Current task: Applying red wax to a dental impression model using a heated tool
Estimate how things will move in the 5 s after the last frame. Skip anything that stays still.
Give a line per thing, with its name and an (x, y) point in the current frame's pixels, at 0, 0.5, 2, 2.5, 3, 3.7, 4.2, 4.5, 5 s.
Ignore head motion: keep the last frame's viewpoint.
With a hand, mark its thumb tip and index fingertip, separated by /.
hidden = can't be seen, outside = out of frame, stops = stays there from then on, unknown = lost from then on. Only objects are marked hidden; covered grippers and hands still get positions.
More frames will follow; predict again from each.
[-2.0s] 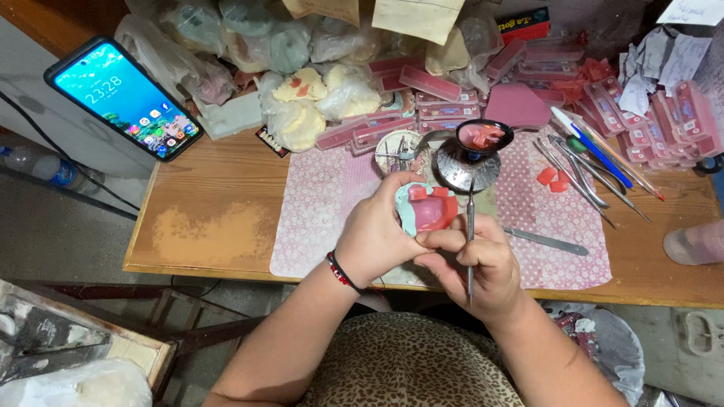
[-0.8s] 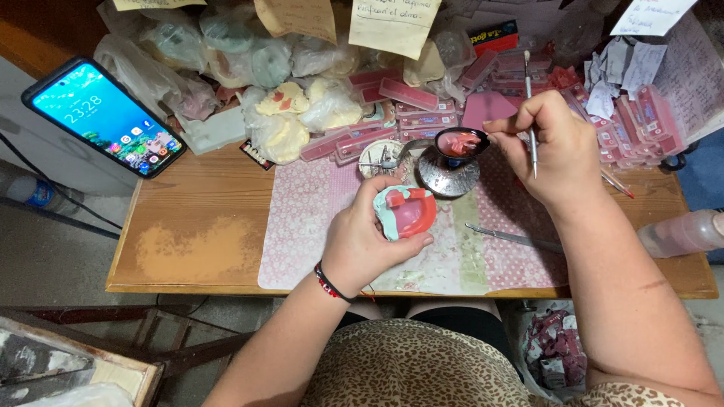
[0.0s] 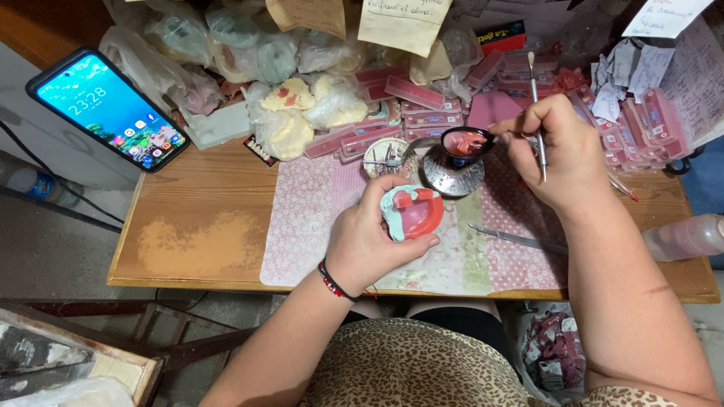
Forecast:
metal wax spatula: (537, 116) (555, 174) (517, 189) (529, 179) (507, 215) (502, 237) (504, 232) (507, 241) (499, 241)
left hand: (432, 242)/(403, 183) (436, 244)/(406, 186) (409, 226)/(414, 182) (415, 223)/(417, 180) (423, 222)/(422, 178) (421, 222)/(420, 178) (419, 223)/(418, 178) stops
right hand: (511, 134)/(532, 130) (503, 170)/(543, 162) (535, 186)/(516, 180) (538, 171)/(521, 165) (530, 215)/(508, 209) (510, 241)/(488, 233) (516, 240)/(496, 232) (516, 245)/(493, 238) (513, 249)/(493, 241)

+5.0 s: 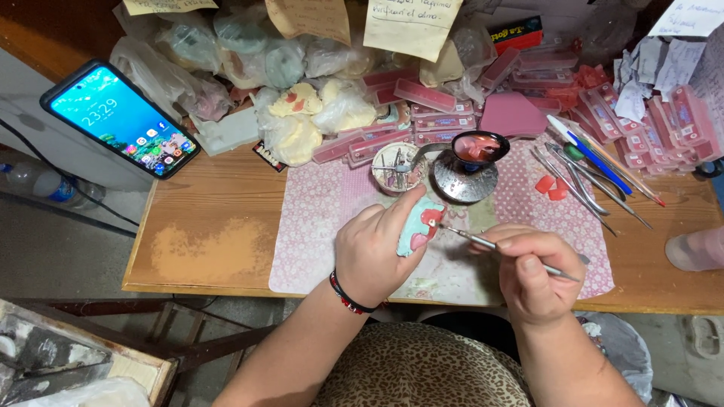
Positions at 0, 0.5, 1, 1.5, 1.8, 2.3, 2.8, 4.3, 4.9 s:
teal dental model with red wax: (421, 226) (422, 225) (422, 225) (422, 226) (421, 227) (422, 226) (421, 226) (416, 217) (409, 212)
metal wax spatula: (509, 251) (511, 250) (507, 245) (519, 249) (511, 255) (502, 255) (547, 224) (515, 158) (540, 200)
round metal alcohol burner: (465, 180) (465, 180) (465, 180) (465, 180) (465, 180) (465, 180) (465, 180) (472, 178) (486, 205)
left hand: (421, 232)/(421, 188) (425, 232)/(425, 187) (428, 231)/(427, 185) (426, 232)/(425, 187) (423, 231)/(424, 187) (426, 232)/(425, 185) (423, 228)/(424, 191) (418, 223)/(422, 179) (406, 222)/(413, 178)
right hand: (524, 260)/(503, 250) (520, 256)/(497, 244) (517, 255)/(494, 242) (531, 256)/(505, 245) (527, 263)/(504, 253) (509, 265)/(490, 251) (557, 229)/(542, 215) (457, 210)/(506, 166) (487, 248)/(527, 197)

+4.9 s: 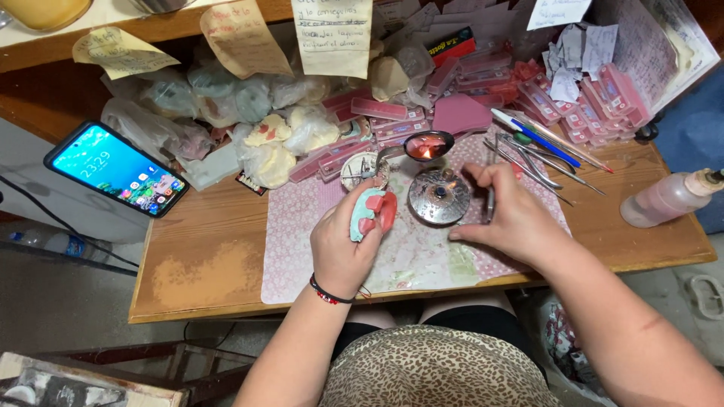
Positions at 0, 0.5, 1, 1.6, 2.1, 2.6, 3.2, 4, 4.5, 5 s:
teal dental model with red wax: (372, 214) (368, 214) (366, 216) (385, 225) (393, 238) (405, 242) (403, 243) (393, 219) (397, 220) (399, 220)
metal wax spatula: (491, 187) (548, 196) (459, 241) (461, 232) (466, 217) (474, 215) (519, 229) (518, 163) (513, 163) (475, 211)
left hand: (372, 223)/(370, 183) (370, 217)/(366, 184) (373, 217)/(370, 181) (400, 254)/(385, 181) (404, 259)/(390, 201) (416, 315)/(412, 201) (400, 279)/(407, 203) (405, 252)/(383, 187) (407, 255)/(389, 190) (408, 255)/(391, 191)
right hand: (454, 238)/(480, 186) (531, 212)/(540, 203) (414, 262)/(445, 271) (411, 250)/(444, 261) (409, 245)/(452, 246) (423, 242)/(463, 242) (508, 229)/(485, 198) (515, 154)/(501, 155) (514, 152)/(499, 153) (490, 212)/(474, 212)

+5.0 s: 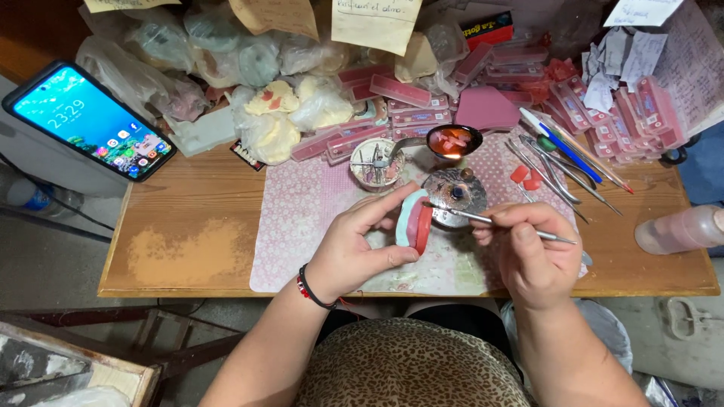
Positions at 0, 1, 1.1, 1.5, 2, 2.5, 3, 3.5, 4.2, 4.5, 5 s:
metal wax spatula: (500, 223) (519, 197) (505, 218) (504, 217) (504, 221) (504, 220) (501, 221) (500, 236) (538, 176) (528, 190) (498, 227)
right hand: (518, 227)/(498, 223) (541, 194)/(519, 190) (526, 217)/(506, 212) (524, 220)/(505, 213) (525, 222)/(507, 216) (530, 222)/(508, 216) (533, 223)/(503, 218) (522, 246)/(498, 237) (531, 163)/(517, 161) (540, 185)/(519, 180) (516, 233)/(498, 225)

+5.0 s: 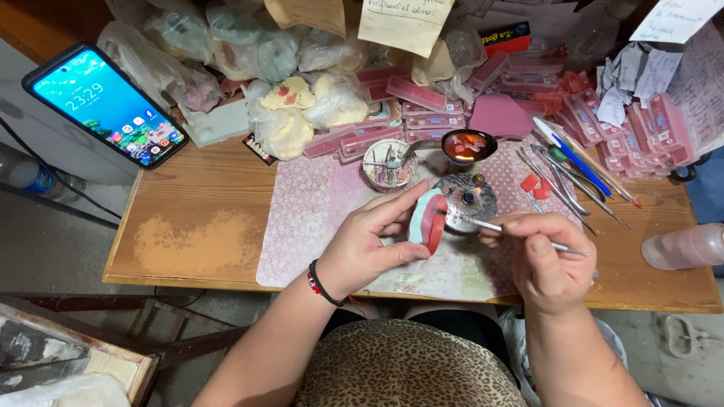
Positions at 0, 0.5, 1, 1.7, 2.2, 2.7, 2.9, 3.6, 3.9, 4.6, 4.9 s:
metal wax spatula: (512, 233) (516, 237) (553, 186) (515, 235) (511, 245) (507, 246) (512, 231) (516, 236) (521, 238) (510, 248) (549, 187)
right hand: (531, 240)/(513, 231) (540, 245)/(520, 236) (551, 173)/(528, 168) (543, 242)/(516, 232) (535, 254)/(510, 244) (531, 256)/(505, 246) (531, 237)/(511, 226) (544, 247)/(513, 237) (542, 249)/(512, 238) (535, 255)/(502, 247) (550, 178)/(529, 172)

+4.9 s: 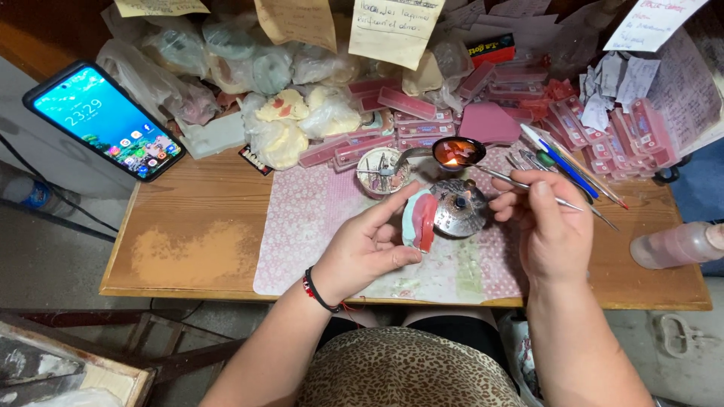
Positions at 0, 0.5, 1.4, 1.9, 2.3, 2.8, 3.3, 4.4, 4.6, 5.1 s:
metal wax spatula: (536, 191) (532, 206) (501, 239) (498, 224) (539, 190) (536, 192) (497, 232) (495, 228) (500, 227) (497, 249)
left hand: (419, 256)/(416, 184) (418, 261)/(415, 191) (416, 262)/(412, 198) stops
right hand: (536, 183)/(517, 177) (548, 204)/(517, 192) (519, 248)/(492, 239) (524, 234)/(497, 222) (547, 183)/(524, 175) (548, 190)/(523, 177) (521, 241)/(498, 232) (521, 238)/(495, 225) (523, 234)/(497, 221) (517, 262)/(491, 249)

